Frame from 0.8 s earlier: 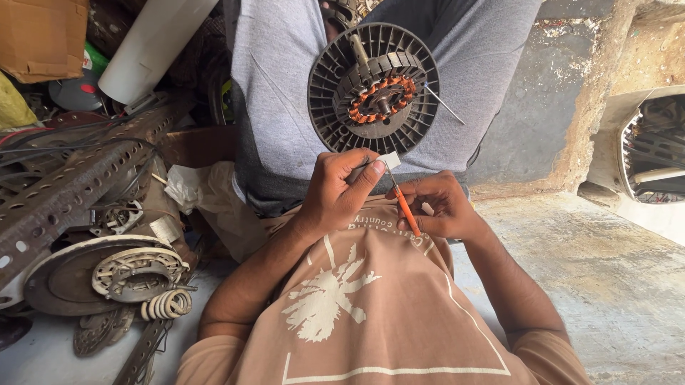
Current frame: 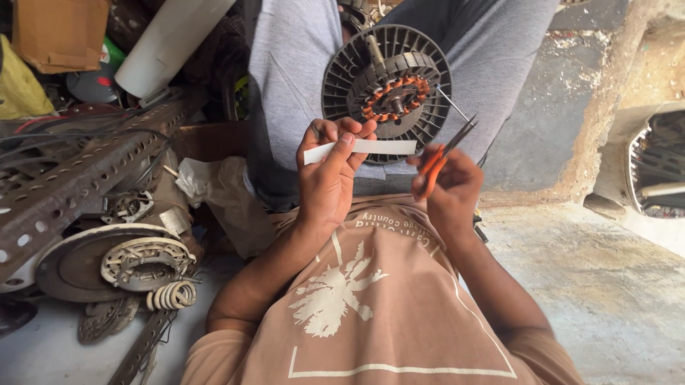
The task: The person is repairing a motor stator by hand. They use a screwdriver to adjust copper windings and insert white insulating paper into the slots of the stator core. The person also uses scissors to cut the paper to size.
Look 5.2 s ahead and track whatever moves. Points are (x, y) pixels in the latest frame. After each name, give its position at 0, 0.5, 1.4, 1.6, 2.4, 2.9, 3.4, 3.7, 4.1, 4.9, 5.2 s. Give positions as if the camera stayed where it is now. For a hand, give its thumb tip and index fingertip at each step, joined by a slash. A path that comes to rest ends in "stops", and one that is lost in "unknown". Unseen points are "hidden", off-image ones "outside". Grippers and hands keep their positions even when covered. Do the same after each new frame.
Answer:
orange-handled scissors: (441, 156) (444, 133) (445, 154) (440, 156) (396, 197) (399, 196) (405, 196) (397, 198) (396, 197) (389, 188) (384, 186)
long white insulating paper strip: (362, 148) (362, 148) (382, 107) (382, 106) (364, 97) (365, 98) (403, 140) (421, 137) (407, 135) (400, 136) (388, 133)
left hand: (349, 137)/(336, 138) (382, 164)/(379, 151) (383, 161)/(383, 172) (384, 159)/(383, 173) (376, 151)/(385, 162) (376, 152)/(383, 165) (376, 163)/(376, 167) (372, 158)/(377, 158) (367, 157)/(370, 158) (368, 157)/(370, 159) (362, 157)/(365, 159)
right hand: (413, 173)/(426, 143) (414, 155)/(426, 131) (413, 168)/(426, 143) (408, 180)/(418, 153) (391, 223)/(383, 199) (396, 223)/(385, 200) (402, 224)/(391, 202) (395, 226)/(385, 205) (392, 225)/(382, 205) (383, 213)/(377, 198) (381, 210)/(374, 195)

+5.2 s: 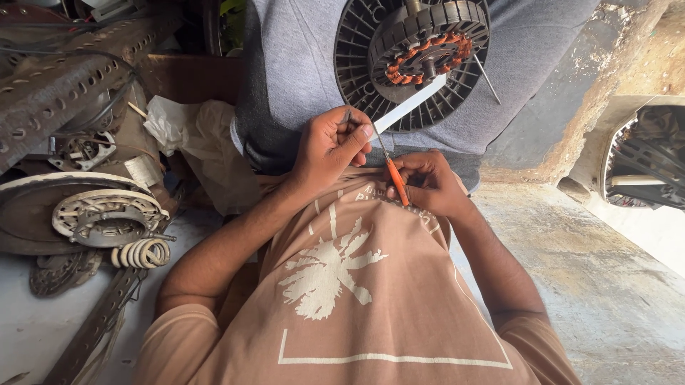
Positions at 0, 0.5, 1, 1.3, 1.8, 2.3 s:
long white insulating paper strip: (407, 106) (420, 98) stops
small white paper piece: hidden (367, 130) (386, 129) (389, 126) stops
left hand: (370, 129)/(371, 132) (365, 126)/(370, 130) (382, 131)/(386, 132) (384, 127)/(388, 126) (387, 128)/(390, 129) (389, 129)/(392, 132)
right hand: (383, 191)/(377, 173) (391, 188)/(385, 176) (383, 181)/(378, 159) (383, 187)/(377, 163) (387, 189)/(383, 168) (388, 190)/(385, 171)

